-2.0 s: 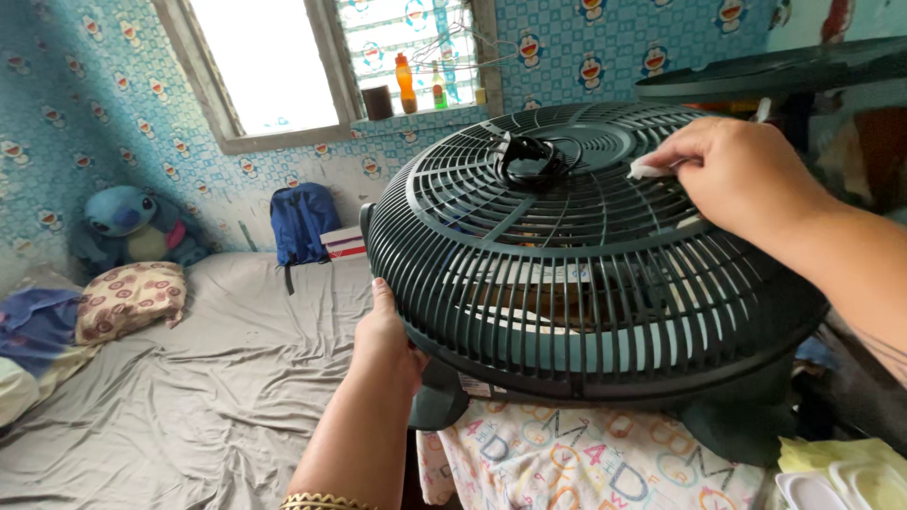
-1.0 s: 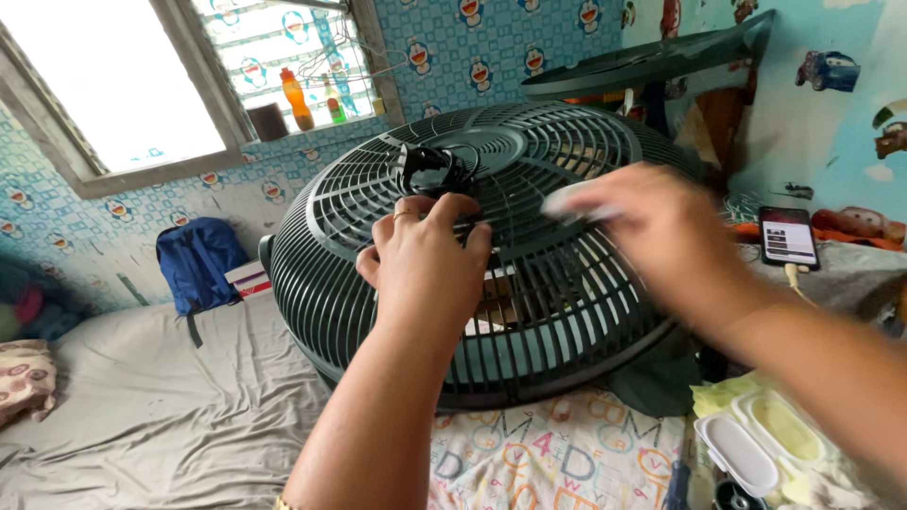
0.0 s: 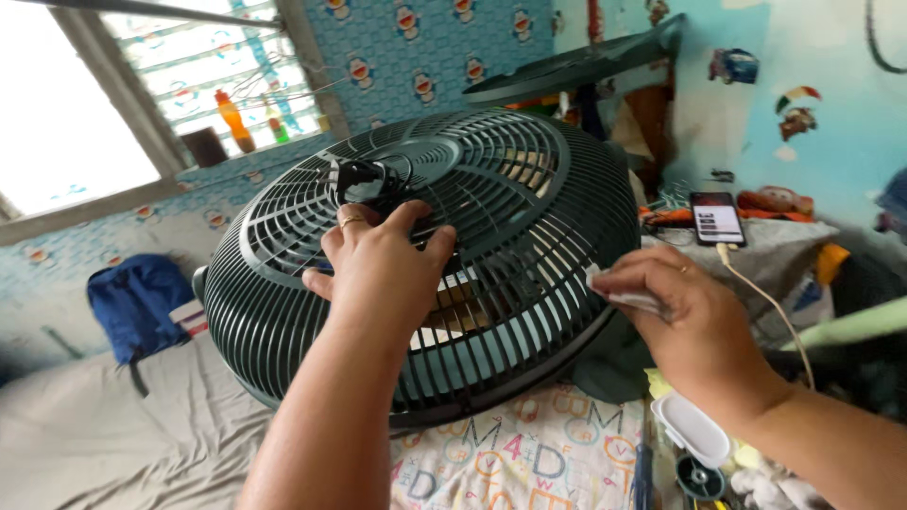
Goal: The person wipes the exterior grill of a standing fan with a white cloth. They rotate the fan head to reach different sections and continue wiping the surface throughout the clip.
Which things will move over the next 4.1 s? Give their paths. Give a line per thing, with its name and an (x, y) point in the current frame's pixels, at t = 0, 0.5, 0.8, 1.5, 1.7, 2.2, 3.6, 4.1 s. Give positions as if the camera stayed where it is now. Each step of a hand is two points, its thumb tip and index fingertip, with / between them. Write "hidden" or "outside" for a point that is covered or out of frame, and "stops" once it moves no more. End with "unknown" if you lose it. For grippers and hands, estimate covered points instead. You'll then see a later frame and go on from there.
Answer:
dark green electric fan: (425, 269) (394, 268) (386, 276) (444, 261) (464, 254) (490, 249) (475, 255) (473, 254)
small white cloth: (612, 286) (600, 295) (547, 224) (576, 190) (632, 223) (600, 197) (595, 168) (617, 170)
left hand: (452, 234)/(423, 205) (453, 245)/(417, 204) (451, 247)/(412, 203) (541, 206)/(512, 180) (541, 207)/(517, 183) (537, 202)/(507, 185) (546, 214)/(513, 191) (543, 209)/(513, 194)
right hand: (609, 298)/(596, 275) (602, 311)/(590, 274) (554, 230)/(534, 215) (571, 202)/(564, 177) (652, 253)/(633, 224) (597, 192)/(594, 176) (609, 166)/(604, 159) (636, 176)/(631, 165)

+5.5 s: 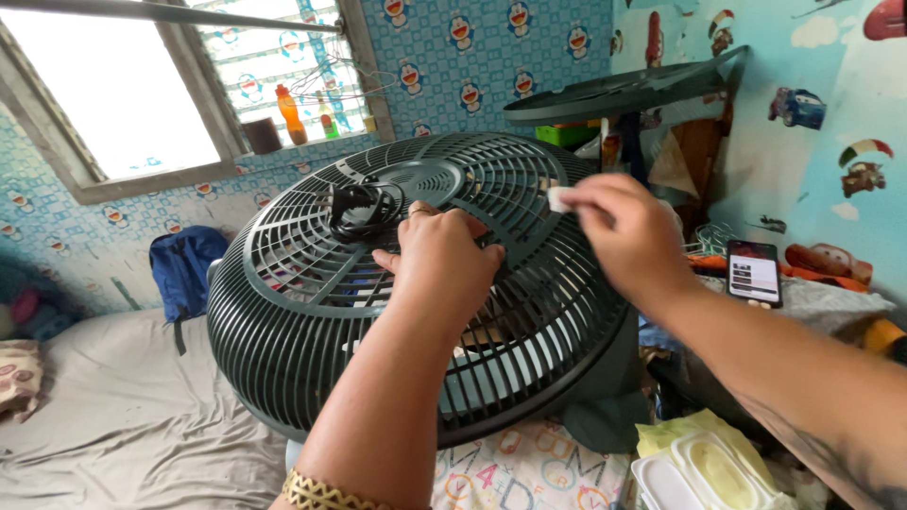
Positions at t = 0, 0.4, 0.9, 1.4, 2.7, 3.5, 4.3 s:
small white cloth: (561, 200) (606, 205) (632, 235) (580, 189) (619, 185) (613, 187) (551, 206)
right hand: (586, 209)/(572, 198) (615, 212)/(614, 203) (634, 234)/(630, 222) (601, 199)/(595, 184) (613, 184)/(615, 180) (606, 182)/(610, 177) (574, 217)/(579, 212)

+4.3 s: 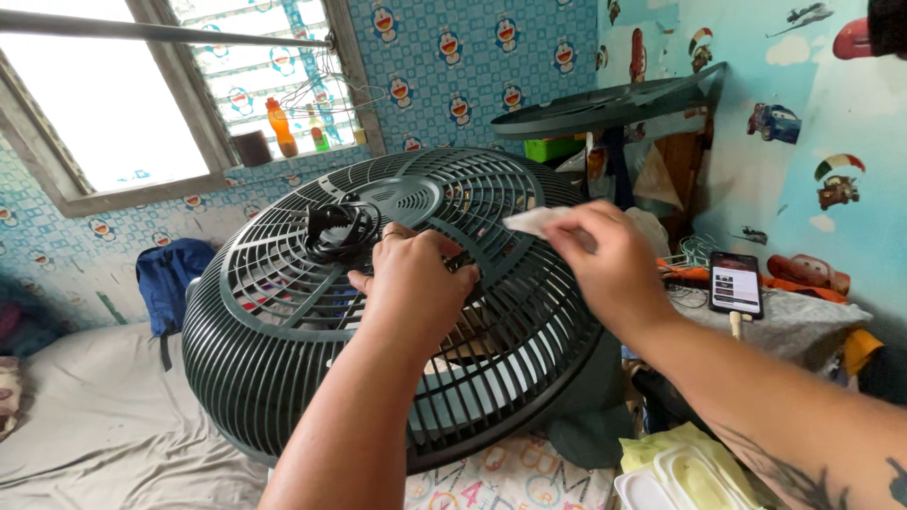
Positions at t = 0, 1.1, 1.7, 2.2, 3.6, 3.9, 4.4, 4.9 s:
dark green electric fan: (404, 309) (393, 311) (394, 311) (388, 313) (445, 318) (442, 307) (430, 331) (399, 323)
small white cloth: (533, 222) (546, 240) (554, 259) (514, 271) (523, 198) (489, 237) (460, 200) (446, 196)
left hand: (475, 276)/(453, 255) (477, 274)/(451, 253) (474, 275)/(451, 254) (472, 277)/(448, 256) (482, 283)/(467, 254) (471, 291)/(458, 261) (367, 268)/(377, 256) (320, 269)/(306, 251)
right hand: (556, 234)/(561, 229) (575, 259)/(569, 230) (581, 276)/(584, 260) (545, 290)/(544, 276) (531, 190)/(527, 185) (505, 232)/(498, 228) (469, 199)/(472, 191) (448, 197)/(446, 189)

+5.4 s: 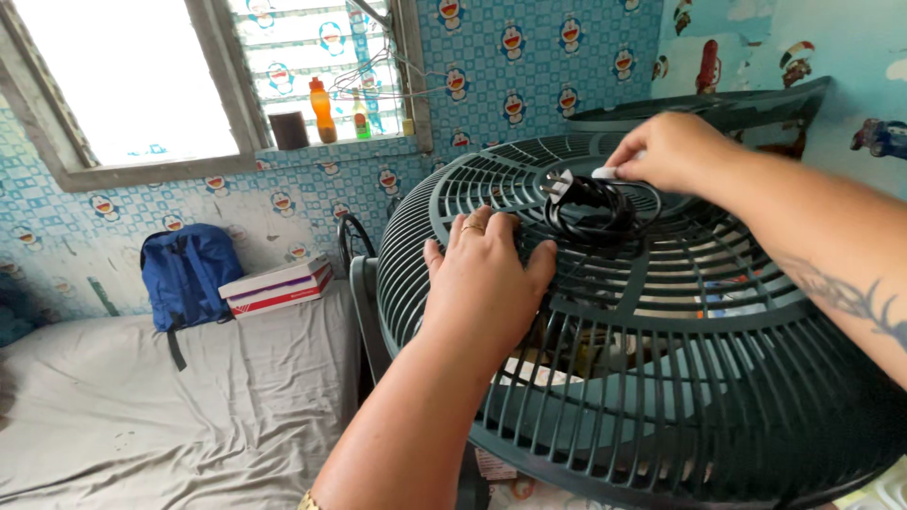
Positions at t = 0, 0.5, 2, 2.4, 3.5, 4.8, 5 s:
dark green electric fan: (641, 323) (653, 312) (652, 307) (650, 312) (655, 319) (661, 326) (656, 321)
small white cloth: (607, 174) (454, 234) (414, 326) (432, 279) hidden (484, 246) (476, 286)
left hand: (546, 247)/(507, 223) (430, 280)/(389, 294) (422, 338)/(435, 337) (430, 354)/(442, 313) (366, 345)/(439, 340) (368, 346)/(435, 342) (374, 345)/(431, 332)
right hand: (612, 180)/(609, 170) (458, 230)/(450, 227) (421, 323)/(400, 326) (447, 276)/(447, 273) (444, 359)/(440, 348) (489, 255)/(466, 271) (496, 279)/(469, 296)

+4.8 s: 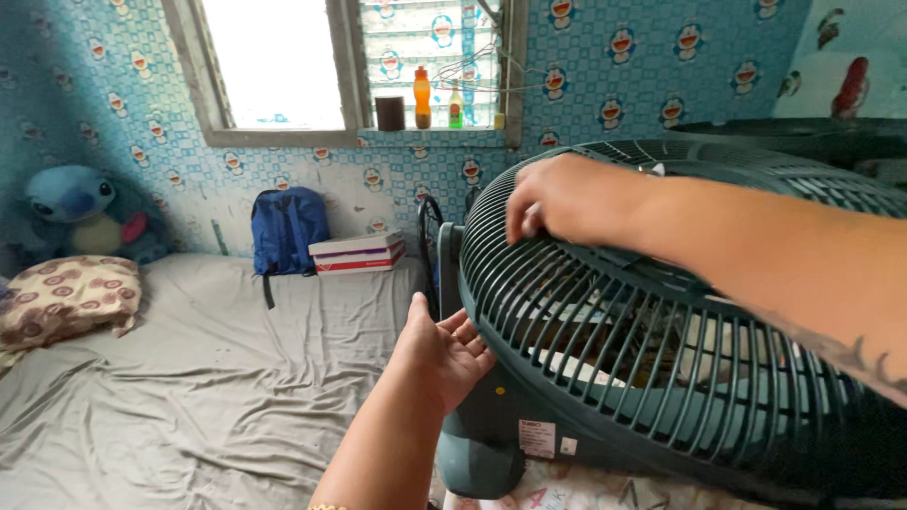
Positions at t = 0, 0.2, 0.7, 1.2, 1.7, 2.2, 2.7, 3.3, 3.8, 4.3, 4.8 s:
dark green electric fan: (697, 326) (692, 319) (694, 324) (693, 323) (698, 323) (727, 327) (736, 330) (695, 319) (690, 322) (711, 326) (694, 332)
small white cloth: (534, 217) (520, 246) (541, 244) (565, 241) (587, 256) (667, 309) (590, 209) (528, 189) (523, 184) (595, 278) (885, 314)
left hand: (419, 294)/(477, 305) (424, 294)/(475, 294) (432, 288)/(482, 290) (455, 280)/(489, 292) (456, 277)/(494, 293) (453, 289)/(483, 303) (468, 298)/(501, 314) (489, 291)/(515, 320) (494, 291)/(515, 321) (474, 298)/(500, 324) (449, 301)/(473, 320)
right hand: (538, 226)/(515, 237) (539, 242)/(512, 253) (540, 261)/(517, 271) (593, 253)/(553, 249) (614, 270)/(579, 261) (701, 322)/(662, 310) (605, 210)/(592, 196) (531, 186)/(526, 185) (525, 178)/(520, 180) (606, 278)/(596, 272) outside/(895, 305)

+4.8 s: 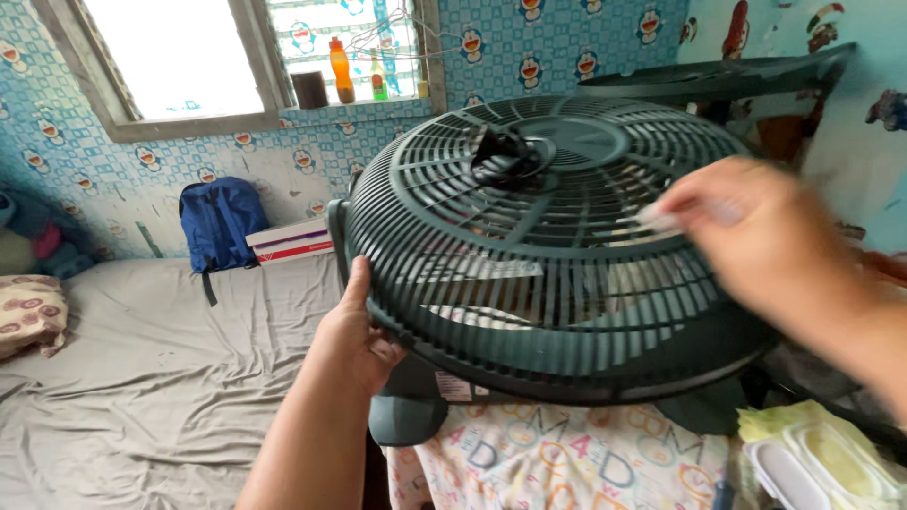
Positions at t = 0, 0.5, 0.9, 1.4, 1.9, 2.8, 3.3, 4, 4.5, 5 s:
dark green electric fan: (567, 258) (604, 254) (629, 251) (642, 255) (596, 252) (588, 252) (609, 269) (632, 281) (661, 257) (661, 262)
small white cloth: (660, 217) (720, 241) (768, 251) (845, 263) (774, 230) (784, 247) (739, 374) (630, 417) (649, 419) (640, 413)
left hand: (361, 262)/(389, 277) (454, 290)/(482, 312) (514, 305)/(529, 302) (540, 319)/(549, 319) (570, 299)/(530, 360) (458, 282)/(441, 328) (473, 323)/(471, 331) (568, 364)/(555, 377) (577, 356)/(552, 369) (580, 358)/(550, 367)
right hand: (676, 213)/(666, 209) (737, 247)/(733, 237) (800, 256)/(797, 245) (842, 270)/(834, 257) (762, 226)/(737, 221) (781, 241)/(745, 225) (730, 356)/(720, 352) (656, 424)/(650, 419) (679, 443)/(657, 434) (676, 425)/(650, 417)

